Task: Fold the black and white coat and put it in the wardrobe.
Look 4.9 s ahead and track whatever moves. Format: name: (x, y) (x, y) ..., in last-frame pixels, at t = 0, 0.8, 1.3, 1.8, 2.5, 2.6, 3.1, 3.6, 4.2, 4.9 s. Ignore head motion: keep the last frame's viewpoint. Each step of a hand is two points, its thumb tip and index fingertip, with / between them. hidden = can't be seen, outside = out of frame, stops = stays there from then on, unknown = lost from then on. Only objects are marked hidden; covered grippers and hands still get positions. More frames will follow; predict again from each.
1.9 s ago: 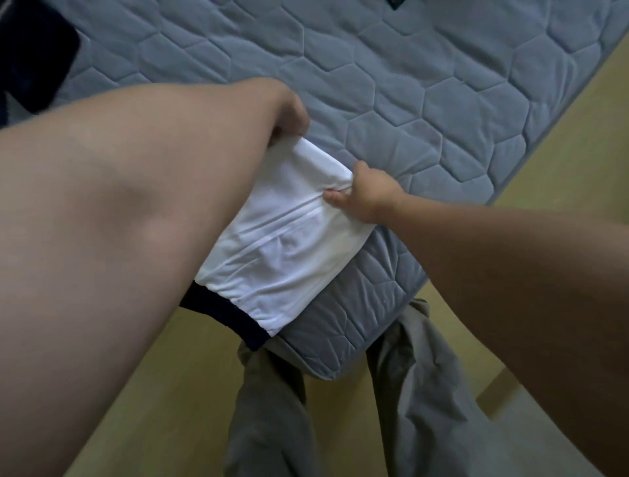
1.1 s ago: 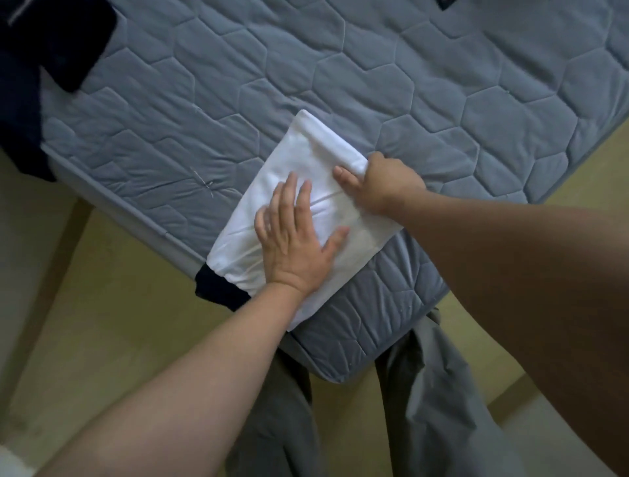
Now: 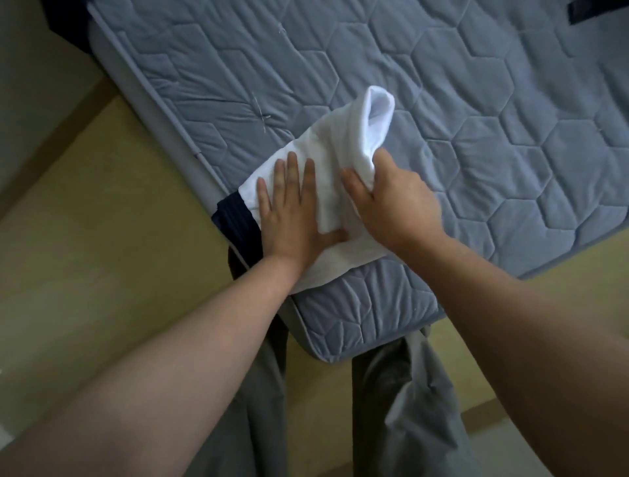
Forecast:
white garment with black trim: (324, 197) (272, 206) (261, 214) (272, 216) (282, 215) (281, 213) outside hidden hidden hidden
left hand: (353, 230)/(306, 160) (245, 156)/(232, 139) (232, 186)/(238, 218) (254, 202)/(256, 221) (265, 210)/(260, 219) (263, 210)/(258, 217) outside unknown
right hand: (343, 170)/(369, 177) (254, 244)/(257, 205) (228, 257)/(238, 258) (256, 261)/(221, 305) (278, 244)/(245, 248) (275, 242)/(249, 248) outside unknown

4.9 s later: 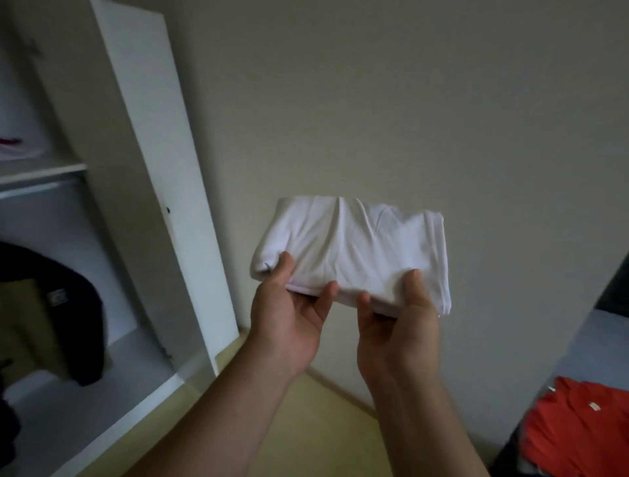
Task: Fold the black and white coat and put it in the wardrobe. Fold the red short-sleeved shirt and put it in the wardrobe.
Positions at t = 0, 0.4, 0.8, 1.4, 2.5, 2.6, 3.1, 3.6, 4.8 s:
white garment with black trim: (354, 251) (154, 182) (78, 165) outside outside outside outside outside hidden
left hand: (295, 250)/(315, 255) (99, 197)/(137, 200) outside/(23, 192) outside outside outside outside (24, 157)/(33, 171) (464, 378)/(442, 395)
right hand: (408, 270)/(395, 267) (216, 207)/(209, 207) (128, 177)/(131, 177) outside (13, 151)/(22, 129) (16, 152)/(21, 132) (15, 144)/(18, 139) (63, 161)/(56, 176) (530, 462)/(476, 457)

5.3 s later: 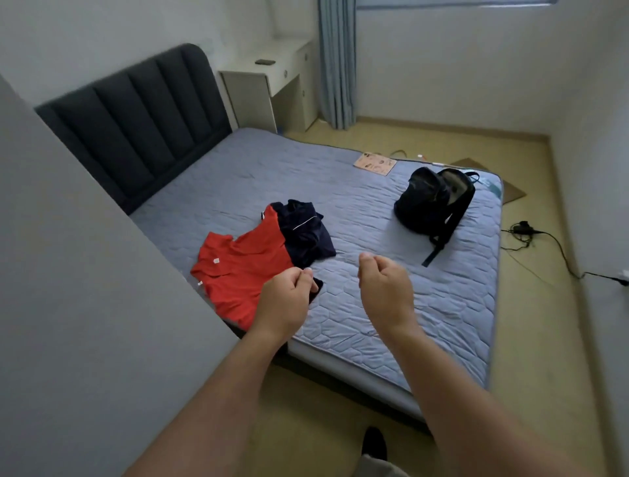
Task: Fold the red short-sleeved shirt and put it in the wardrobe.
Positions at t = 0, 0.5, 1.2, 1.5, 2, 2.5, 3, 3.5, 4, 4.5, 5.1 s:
red short-sleeved polo shirt: (246, 266) (246, 266) (246, 266) (245, 260) (235, 252) (307, 225) (391, 243) (430, 225) (399, 239) (408, 247) (389, 242)
left hand: (307, 270)/(312, 293) (289, 248)/(289, 252) (287, 270)/(290, 257) (285, 270)/(284, 264) (258, 231)/(258, 229) (275, 162)/(276, 158) (387, 137)/(386, 136) (395, 133)/(380, 140) (442, 130)/(469, 115) (362, 172)/(373, 153) (346, 143)/(361, 152)
right hand: (365, 252)/(364, 285) (326, 241)/(318, 240) (310, 252)/(312, 252) (306, 260)/(310, 260) (294, 244)/(293, 248) (294, 219)/(313, 189) (422, 179)/(425, 182) (481, 169)/(502, 188) (455, 164)/(426, 181) (464, 183)/(463, 206) (498, 210)/(488, 212)

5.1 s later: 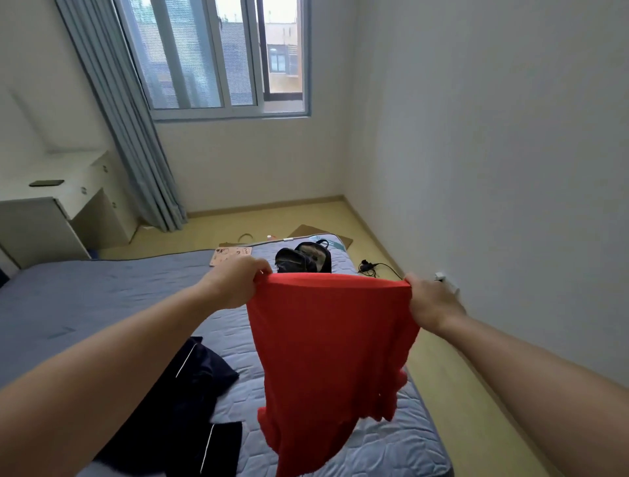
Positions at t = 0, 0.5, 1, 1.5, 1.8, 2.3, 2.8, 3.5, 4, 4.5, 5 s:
red short-sleeved polo shirt: (329, 354) (333, 353) (338, 397) (331, 305) (316, 267) (314, 349) (316, 377) (317, 379) (320, 398) (323, 415) (321, 411)
left hand: (248, 275)/(267, 278) (272, 300)/(259, 314) (255, 318)/(255, 321) (253, 269)/(268, 266) (255, 256)/(267, 250) (262, 395)/(277, 383) (272, 441)/(272, 443) (272, 452)/(274, 452) outside outside outside
right hand: (416, 293)/(406, 295) (391, 351)/(412, 344) (398, 337)/(414, 336) (390, 250)/(385, 253) (379, 242)/(375, 239) (361, 368)/(359, 366) (365, 419)/(364, 420) (369, 435)/(367, 439) (391, 468)/(389, 476) outside (380, 468)/(378, 468)

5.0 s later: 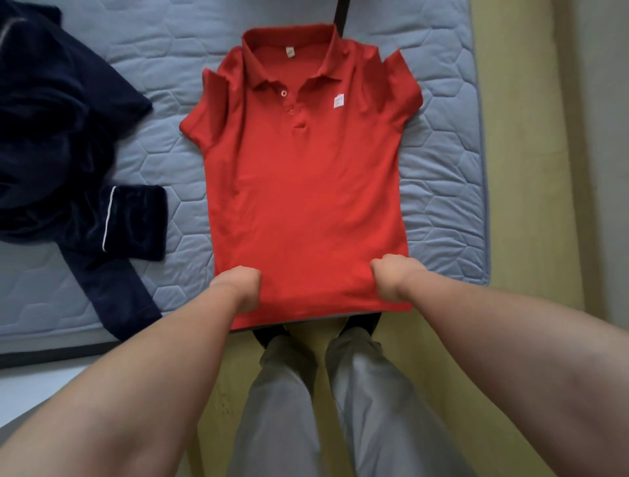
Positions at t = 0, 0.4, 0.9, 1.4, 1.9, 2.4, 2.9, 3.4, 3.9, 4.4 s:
red short-sleeved polo shirt: (307, 182) (307, 182) (333, 191) (352, 171) (300, 146) (312, 151) (299, 168) (294, 175) (299, 176) (314, 176)
left hand: (249, 291)/(253, 291) (283, 219)/(289, 217) (365, 67)/(368, 46) (376, 54)/(373, 49) (387, 133)/(389, 65) (387, 131)/(378, 82) (369, 112)/(371, 124) (387, 135)/(381, 141) (387, 137)/(396, 145) (298, 169)/(311, 188)
right hand: (382, 280)/(379, 273) (399, 184)/(405, 179) (383, 62)/(405, 71) (435, 73)/(439, 87) (448, 84)/(447, 100) (423, 69)/(422, 80) (363, 80)/(359, 82) (376, 58)/(373, 60) (383, 52)/(378, 51) (351, 86)/(340, 82)

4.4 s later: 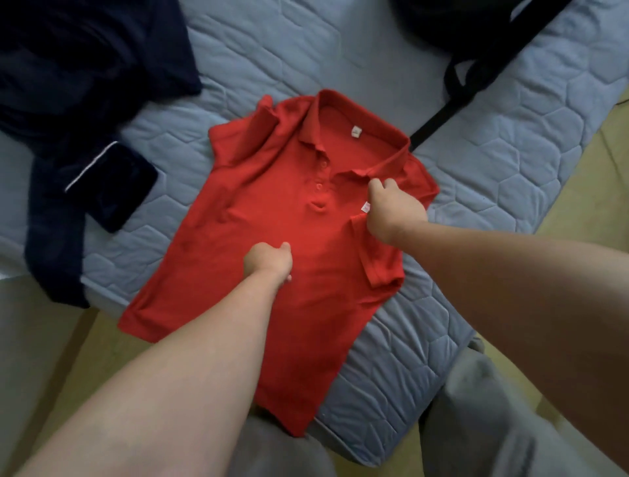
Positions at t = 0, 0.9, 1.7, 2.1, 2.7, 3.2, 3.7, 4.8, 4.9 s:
red short-sleeved polo shirt: (295, 256) (288, 249) (288, 251) (293, 248) (297, 240) (289, 244) (291, 236) (268, 277) (260, 284)
left hand: (284, 241)/(285, 264) (209, 163)/(210, 155) (232, 175)/(233, 168) (232, 162)/(219, 160) (253, 116)/(239, 114) (257, 94)/(256, 92) (262, 90)/(270, 91) (163, 241)/(175, 228) (159, 264)/(168, 250)
right hand: (379, 208)/(374, 195) (264, 99)/(261, 93) (283, 130)/(272, 128) (270, 114)/(266, 104) (314, 140)/(312, 127) (420, 181)/(429, 185) (425, 164)/(434, 178) (315, 361)/(312, 351) (305, 375)/(300, 366)

